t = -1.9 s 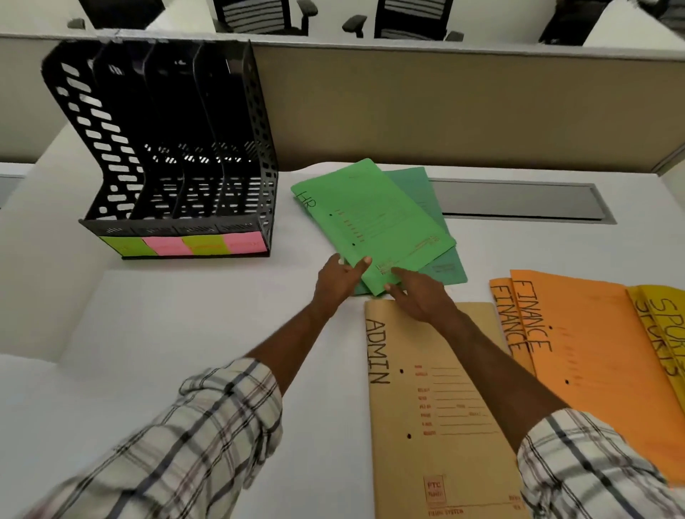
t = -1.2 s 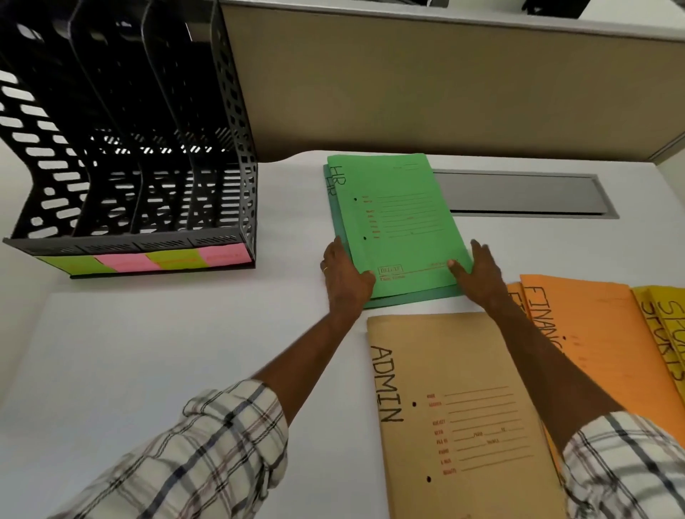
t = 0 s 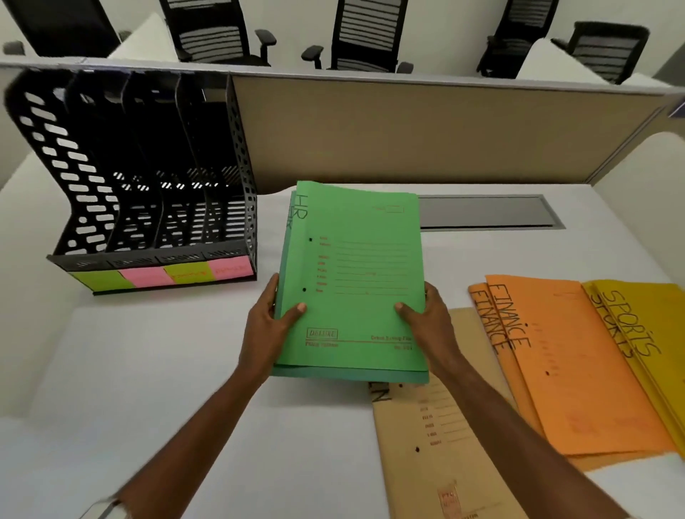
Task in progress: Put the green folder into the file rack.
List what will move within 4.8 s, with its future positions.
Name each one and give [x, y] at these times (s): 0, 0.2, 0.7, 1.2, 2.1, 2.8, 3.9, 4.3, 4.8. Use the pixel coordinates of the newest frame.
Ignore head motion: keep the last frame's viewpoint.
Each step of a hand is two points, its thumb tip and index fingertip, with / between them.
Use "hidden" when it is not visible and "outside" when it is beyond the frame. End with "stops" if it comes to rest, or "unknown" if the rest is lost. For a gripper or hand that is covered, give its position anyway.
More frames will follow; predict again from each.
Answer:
bright green HR folder: [354, 278] [331, 335] [287, 465] [281, 487] [171, 399] outside outside outside outside
dark green HR folder: [351, 373] [334, 416] [304, 504] [318, 372] stops
left hand: [302, 308]/[288, 276] [276, 362]/[262, 329] [229, 490]/[203, 459] [229, 502]/[199, 460] [111, 452]/[123, 407] [14, 348]/outside [30, 231]/[11, 194] outside [22, 232]/outside
right hand: [398, 306]/[413, 285] [379, 350]/[397, 322] [336, 474]/[358, 416] [319, 506]/[339, 441] [275, 381]/[307, 345] outside outside outside outside

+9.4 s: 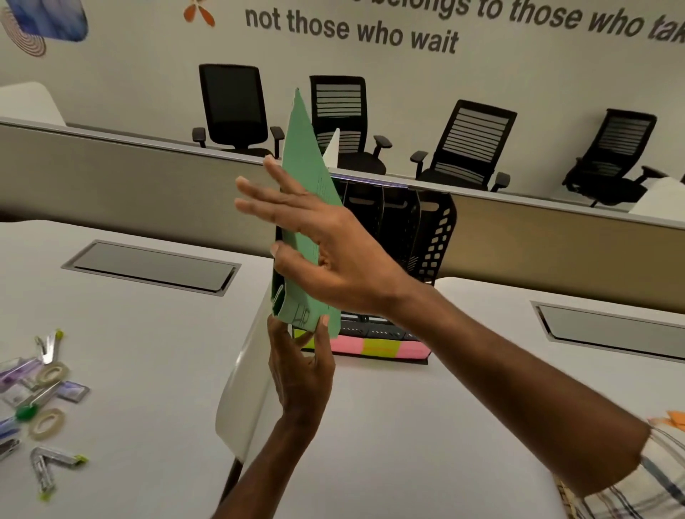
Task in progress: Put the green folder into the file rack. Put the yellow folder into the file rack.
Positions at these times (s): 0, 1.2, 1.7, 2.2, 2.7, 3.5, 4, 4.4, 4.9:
dark green HR folder: [306, 219] [309, 236] [322, 222] [322, 236] [316, 233] [320, 245] stops
left hand: [325, 322]/[290, 302] [315, 295]/[288, 271] [322, 267]/[299, 234] [309, 286]/[273, 249] [303, 283]/[273, 247] [437, 391]/[429, 344] outside/[607, 492] outside outside
right hand: [281, 245]/[257, 201] [295, 208]/[281, 175] [307, 193]/[300, 172] [313, 243]/[317, 204] [319, 260]/[325, 212] [476, 402]/[499, 360] outside outside outside

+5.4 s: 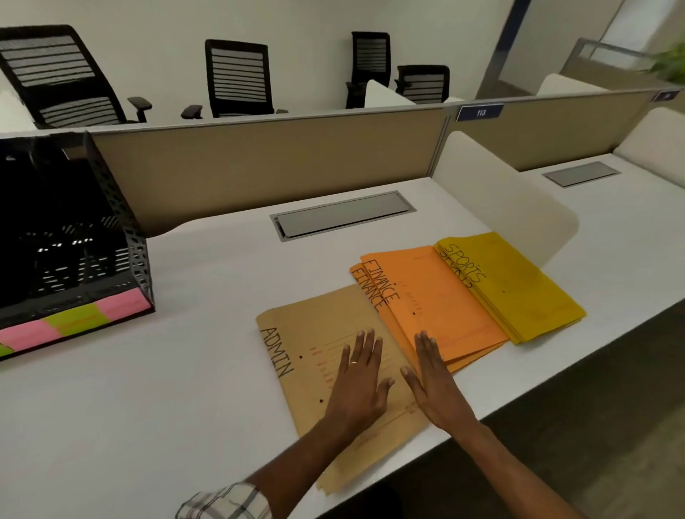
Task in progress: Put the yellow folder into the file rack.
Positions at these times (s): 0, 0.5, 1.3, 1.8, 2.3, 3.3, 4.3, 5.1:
yellow SPORTS folder: [511, 285] [511, 285] [511, 285] [509, 288] [495, 274] [145, 323] outside outside
left hand: [395, 374]/[382, 333] [496, 336]/[479, 301] [522, 308]/[489, 284] [513, 307]/[488, 289] [495, 312]/[478, 288] [42, 454]/[4, 432] outside outside
right hand: [407, 368]/[423, 333] [503, 327]/[515, 301] [543, 321]/[552, 308] [535, 325]/[543, 312] [547, 261]/[538, 261] [216, 300]/[207, 290] outside outside

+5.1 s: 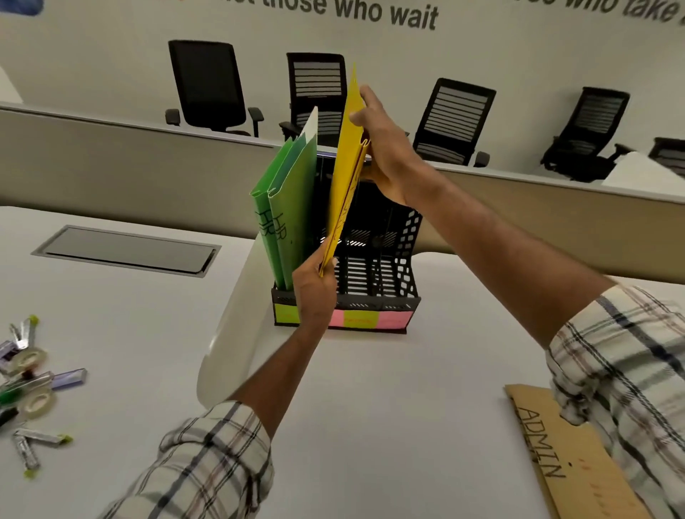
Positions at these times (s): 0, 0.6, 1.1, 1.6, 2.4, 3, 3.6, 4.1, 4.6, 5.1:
yellow SPORTS folder: [345, 187] [350, 167] [326, 211] [324, 226] stops
left hand: [331, 260]/[326, 239] [342, 259]/[338, 220] [324, 273]/[308, 237] [321, 274]/[308, 245] [407, 343]/[391, 309] [629, 492]/[604, 441] outside outside outside outside
right hand: [352, 115]/[361, 90] [362, 117]/[361, 97] [316, 152]/[328, 135] [313, 183]/[327, 169] [434, 297]/[437, 271] [661, 475]/[647, 429] outside outside outside outside

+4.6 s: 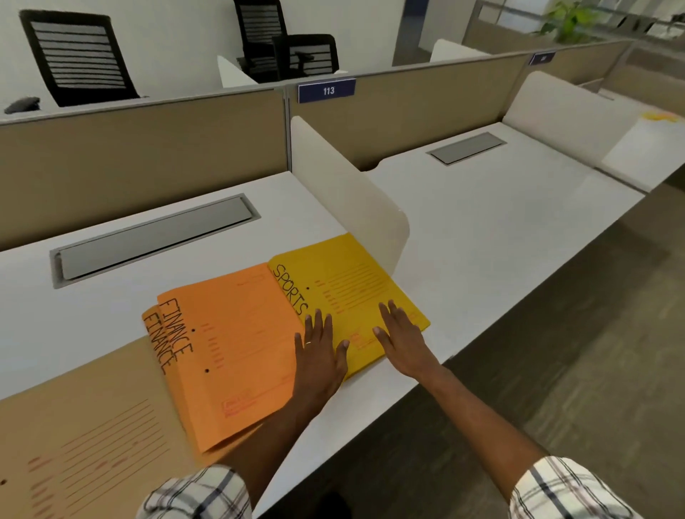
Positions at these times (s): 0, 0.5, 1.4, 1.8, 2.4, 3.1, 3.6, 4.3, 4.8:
yellow SPORTS folder: [345, 294] [351, 302] [308, 306] [149, 334] outside outside outside outside outside
left hand: [343, 338]/[325, 314] [339, 324]/[306, 318] [243, 369]/[237, 339] outside outside outside outside unknown
right hand: [377, 330]/[384, 304] [379, 341]/[382, 317] [335, 281]/[349, 266] [165, 325]/[177, 306] outside unknown

